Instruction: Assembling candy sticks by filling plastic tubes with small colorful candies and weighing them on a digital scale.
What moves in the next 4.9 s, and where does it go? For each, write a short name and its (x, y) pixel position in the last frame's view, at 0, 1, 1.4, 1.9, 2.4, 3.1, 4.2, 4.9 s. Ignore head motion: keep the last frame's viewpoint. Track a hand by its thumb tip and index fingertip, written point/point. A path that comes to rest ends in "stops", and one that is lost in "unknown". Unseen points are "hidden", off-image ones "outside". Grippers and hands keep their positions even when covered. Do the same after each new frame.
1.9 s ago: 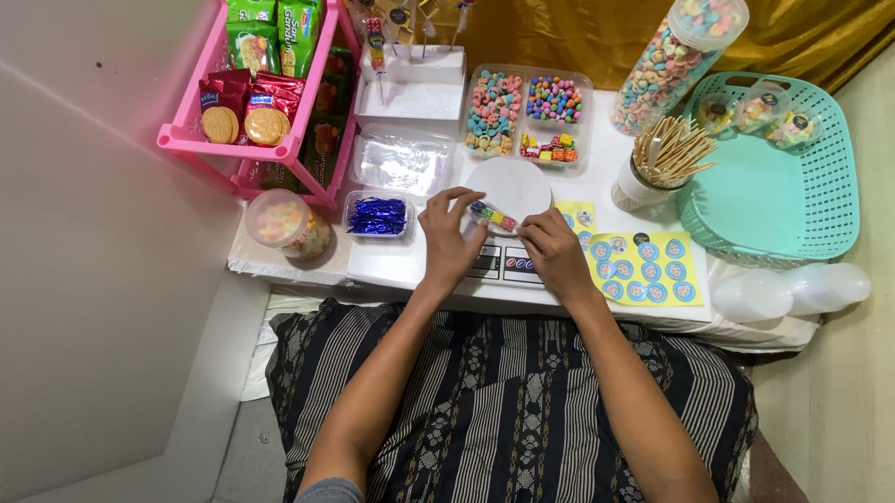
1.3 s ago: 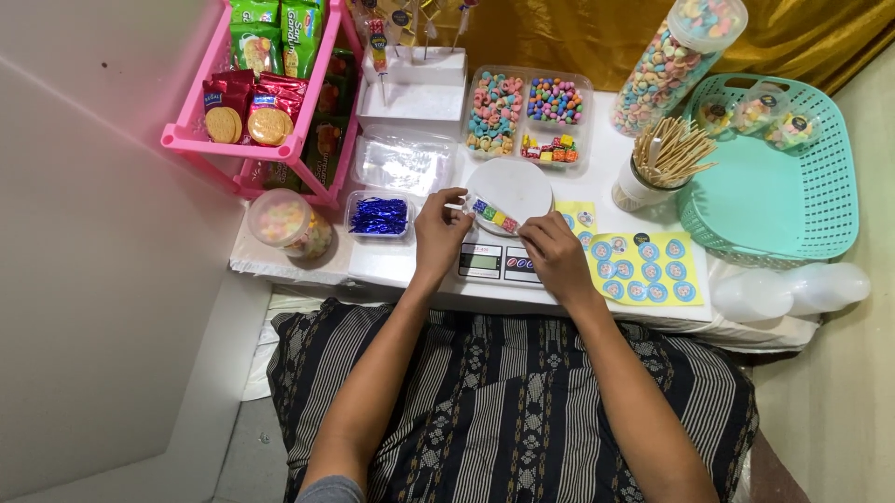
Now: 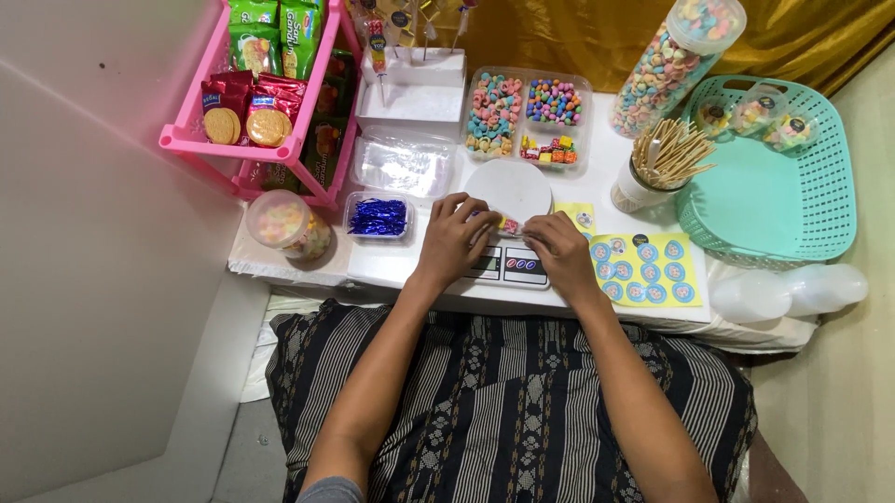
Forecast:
left hand: (491, 225)/(498, 219) (504, 231)/(512, 220) (504, 237)/(513, 216) (513, 237)/(518, 223) (515, 239)/(521, 220) (516, 240)/(525, 228) (513, 247)/(525, 220) (513, 238)/(523, 216)

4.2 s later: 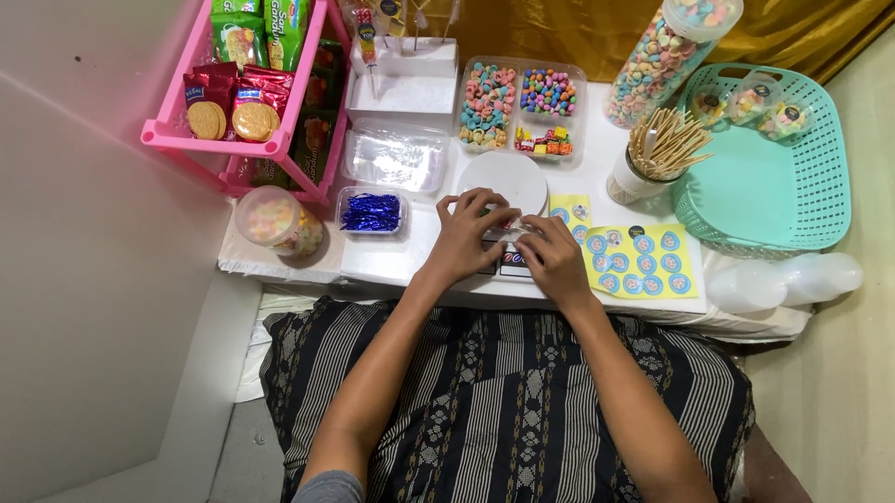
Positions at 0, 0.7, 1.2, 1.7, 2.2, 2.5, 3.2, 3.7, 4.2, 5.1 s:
left hand: (507, 244)/(518, 217) (506, 235)/(516, 213) (507, 232)/(514, 216) (506, 235)/(519, 213) (506, 236)/(514, 221) (505, 234)/(512, 219) (503, 235)/(513, 220) (490, 229)/(498, 195) (472, 210)/(479, 191) (497, 227)/(499, 220)
right hand: (512, 241)/(520, 241) (520, 231)/(526, 219) (521, 229)/(523, 226) (527, 235)/(526, 228) (530, 230)/(527, 226) (526, 231)/(525, 224) (519, 231)/(517, 226) (533, 227)/(530, 225) (535, 226)/(532, 223) (530, 225)/(530, 215)

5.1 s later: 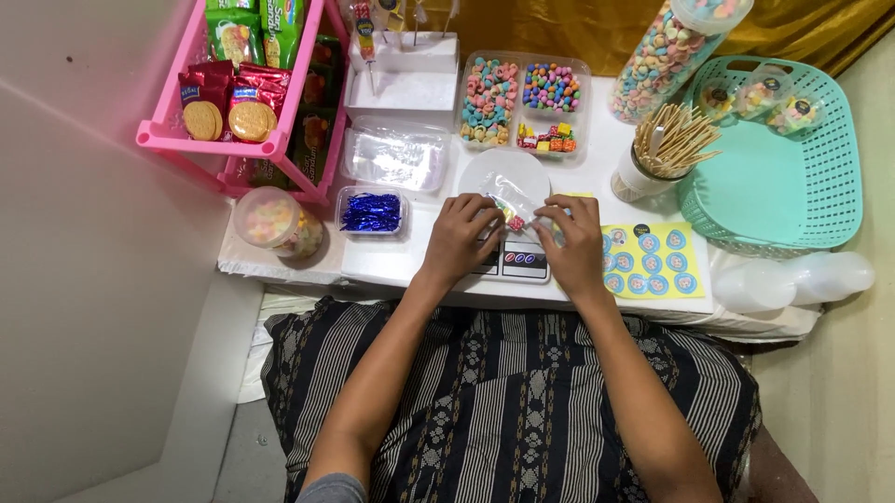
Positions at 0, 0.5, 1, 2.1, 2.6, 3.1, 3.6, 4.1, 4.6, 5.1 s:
colorful candy stick in clear wrapper: (503, 214) (506, 202) (515, 199) (517, 202) (515, 204) (513, 206) (512, 204) stops
left hand: (500, 225)/(503, 217) (504, 223)/(503, 215) (504, 223)/(506, 211) (502, 224)/(522, 193) (504, 224)/(525, 199) (503, 223)/(526, 198) (502, 223)/(526, 198) (502, 223)/(525, 194) (502, 223)/(516, 188) (501, 217)/(517, 183)
right hand: (534, 223)/(534, 212) (515, 231)/(515, 220) (518, 229)/(516, 218) (565, 249)/(572, 238) (563, 236)/(565, 234) (564, 235)/(568, 230) (563, 240)/(566, 238) (578, 213)/(579, 212) (605, 386)/(596, 418) (554, 463)/(565, 472)

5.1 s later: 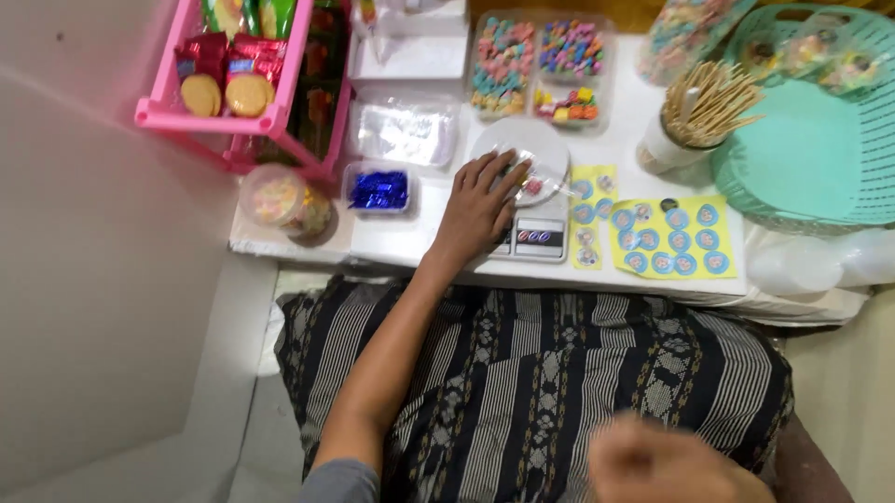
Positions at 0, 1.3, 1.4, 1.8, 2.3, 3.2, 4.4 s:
left hand: (513, 197)/(531, 160) (518, 208)/(533, 192) (520, 207)/(533, 196) (521, 209)/(530, 204) (529, 206)/(532, 202) (534, 203)/(535, 199) (534, 202)/(539, 198)
right hand: (563, 459)/(574, 470) (552, 199)/(550, 190) (552, 200)/(549, 186) (553, 201)/(547, 180) (550, 204)/(544, 200) (546, 207)/(547, 206) (557, 205)/(558, 197)

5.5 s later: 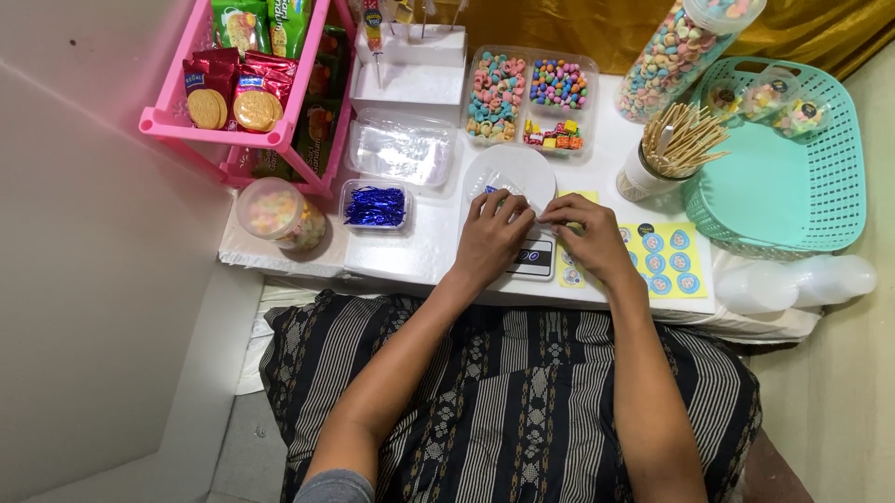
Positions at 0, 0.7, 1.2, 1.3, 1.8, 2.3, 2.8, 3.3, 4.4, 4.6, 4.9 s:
left hand: (530, 218)/(529, 219) (529, 216)/(526, 217) (528, 215)/(529, 215) (528, 215)/(530, 216) (529, 217)/(528, 217) (532, 221)/(527, 219) (524, 224)/(531, 214) (526, 226)/(532, 215) (507, 205)/(514, 186) (451, 176)/(456, 169) (376, 207)/(383, 195)
right hand: (551, 229)/(540, 220) (549, 230)/(539, 218) (542, 228)/(535, 222) (540, 226)/(535, 220) (539, 223)/(536, 217) (533, 225)/(535, 222) (538, 225)/(538, 221) (528, 221)/(531, 220) stops

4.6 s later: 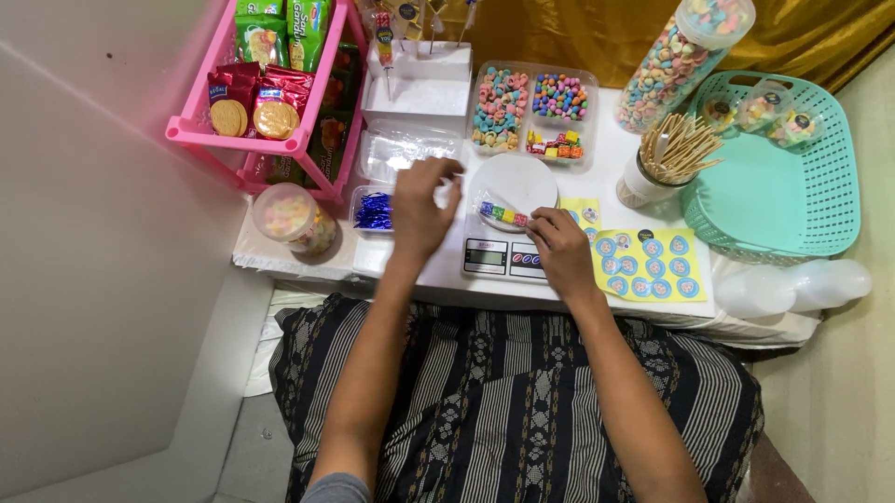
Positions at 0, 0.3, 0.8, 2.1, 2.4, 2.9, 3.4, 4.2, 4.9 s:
colorful candy stick in clear wrapper: (505, 215) (504, 213) (510, 213) (508, 191) (505, 199) (503, 200) (509, 195) (514, 196) (506, 206)
blue metallic twist tie: hidden hidden hidden (521, 214) (521, 224) (518, 225) (530, 222) (536, 226) (527, 228)
left hand: (456, 183)/(460, 176) (384, 212)/(391, 201) (381, 212)/(389, 209) (520, 223)/(523, 219) (523, 226)/(524, 219) (520, 226)/(524, 220) (527, 227)/(525, 226) (529, 235)/(530, 239) (519, 225)/(526, 226)
right hand: (526, 227)/(526, 225) (527, 229)/(526, 225) (536, 231)/(532, 226) (531, 213)/(531, 213) (527, 218)/(536, 202) (523, 219)/(530, 205) (534, 213)/(534, 213) (542, 210)/(539, 212) (536, 217)/(540, 204)

